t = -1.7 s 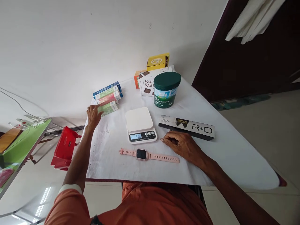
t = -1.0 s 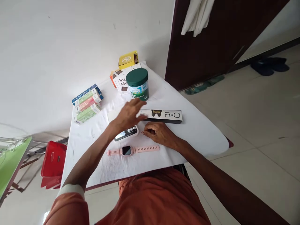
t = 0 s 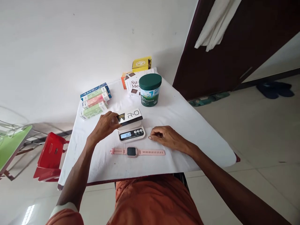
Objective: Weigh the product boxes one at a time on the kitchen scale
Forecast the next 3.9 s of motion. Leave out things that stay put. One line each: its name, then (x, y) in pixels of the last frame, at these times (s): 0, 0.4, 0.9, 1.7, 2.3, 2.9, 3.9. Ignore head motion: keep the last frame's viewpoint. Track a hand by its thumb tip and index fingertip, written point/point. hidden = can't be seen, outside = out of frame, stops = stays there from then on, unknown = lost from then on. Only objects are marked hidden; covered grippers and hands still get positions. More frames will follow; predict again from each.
long white and black R&O box: (124, 118) (125, 120) (126, 120) (94, 103) stops
green lidded tub: (150, 89) (150, 89) (150, 89) (150, 89) (152, 88) (135, 88) (117, 112)
left hand: (120, 124)/(119, 118) (122, 127)/(119, 116) (124, 126)/(124, 116) (96, 108)/(93, 100) (161, 87)/(143, 73) (139, 88)/(120, 69) (123, 118)/(101, 101)
right hand: (150, 136)/(154, 141) (152, 125)/(156, 130) (152, 125)/(156, 130) (152, 124)/(156, 129) (154, 124)/(155, 129) (153, 124)/(154, 128) (146, 112)/(151, 117)

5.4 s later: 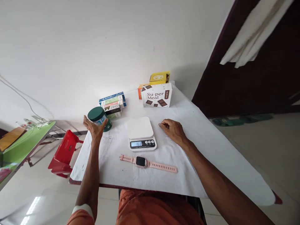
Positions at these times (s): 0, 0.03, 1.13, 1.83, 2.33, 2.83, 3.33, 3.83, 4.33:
white Super Meal box: (157, 96) (157, 96) (163, 92) (163, 93) (163, 94) (148, 111) (142, 114) (143, 114) (118, 87)
left hand: (107, 118)/(88, 113) (108, 116)/(87, 111) (157, 102)/(161, 88) (163, 99)/(159, 86) (156, 97)/(158, 84) (145, 111)/(141, 99) (124, 96)/(118, 85) (139, 120)/(136, 104) (115, 96)/(110, 83)

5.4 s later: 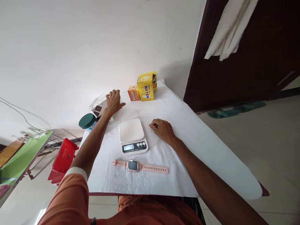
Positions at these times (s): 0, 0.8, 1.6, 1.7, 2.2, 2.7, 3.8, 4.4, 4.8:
tall yellow WATER box: (146, 87) (149, 86) (125, 119) (125, 120) (126, 120) (124, 121) (106, 122) stops
left hand: (123, 104)/(120, 93) (154, 84)/(143, 77) (123, 118)/(114, 103) (124, 120)/(115, 105) (117, 119)/(106, 104) (126, 124)/(107, 111) (110, 124)/(94, 118) (112, 130)/(99, 121) (110, 129)/(99, 120)
right hand: (151, 125)/(151, 128) (151, 124)/(151, 127) (150, 125)/(150, 127) (150, 125)/(151, 127) (150, 125)/(151, 127) (150, 126)/(152, 129) (150, 127)/(153, 129) (149, 128)/(152, 130) (135, 100)/(134, 95)

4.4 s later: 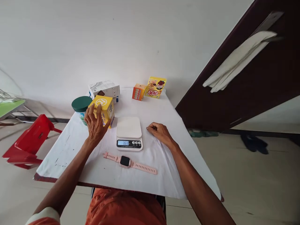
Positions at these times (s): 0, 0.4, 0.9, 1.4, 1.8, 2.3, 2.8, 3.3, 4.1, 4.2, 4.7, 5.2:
small orange box: (139, 92) (139, 92) (137, 94) (139, 98) (126, 120) (124, 123) (123, 124) (122, 102) (119, 104) stops
flat yellow snack box: (155, 88) (155, 88) (155, 88) (155, 88) (155, 88) (155, 88) (155, 88) (155, 88) (155, 88) (153, 88) (157, 88) (130, 118)
left hand: (111, 119)/(100, 106) (109, 118)/(101, 106) (108, 117)/(101, 105) (108, 117)/(102, 106) (104, 122)/(107, 115) (108, 122)/(109, 118) (111, 124)/(111, 131) (111, 124)/(111, 130) (112, 124)/(111, 131) (112, 124)/(110, 131) (112, 124)/(111, 131) (110, 126)/(111, 131)
right hand: (147, 128)/(148, 131) (140, 97)/(140, 92) (137, 96)/(137, 89) (139, 100)/(140, 91) (129, 123)/(123, 112) (121, 109)/(124, 97) (124, 129)/(123, 112) (122, 107)/(126, 97) (144, 88)/(151, 75) (149, 89)/(157, 75) (156, 89)/(159, 83) (133, 117)/(131, 107)

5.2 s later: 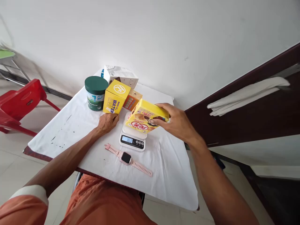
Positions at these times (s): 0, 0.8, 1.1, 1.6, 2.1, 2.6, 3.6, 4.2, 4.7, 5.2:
small orange box: (133, 100) (133, 100) (133, 100) (133, 100) (133, 100) (133, 100) (145, 100) (142, 118) stops
flat yellow snack box: (146, 117) (143, 115) (144, 116) (131, 114) (103, 108) stops
left hand: (118, 117)/(116, 122) (120, 115)/(118, 121) (157, 127)/(139, 101) (143, 126)/(124, 101) (113, 113)/(90, 93) (130, 128)/(131, 122) (126, 119)/(127, 113) stops
right hand: (153, 118)/(153, 107) (161, 121)/(155, 124) (158, 123)/(154, 125) (154, 125)/(153, 125) (154, 125)/(153, 125) (155, 125)/(153, 125) (140, 101)/(148, 95) (137, 122)/(144, 111) (159, 124)/(155, 125) (150, 128)/(155, 114)

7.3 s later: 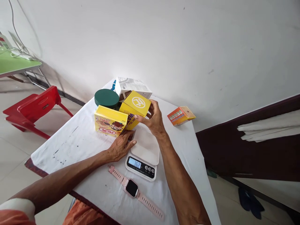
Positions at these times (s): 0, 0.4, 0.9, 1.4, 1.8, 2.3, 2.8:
tall yellow WATER box: (135, 109) (161, 112) (161, 137) (159, 135) (159, 135) (165, 131) (175, 113)
left hand: (135, 141)/(135, 134) (132, 139)/(134, 134) stops
right hand: (134, 117)/(145, 101) (166, 125)/(180, 106) (170, 154)/(180, 126) (185, 151)/(175, 152) (177, 155)/(174, 143) (162, 147)/(175, 133) (164, 118)/(182, 118)

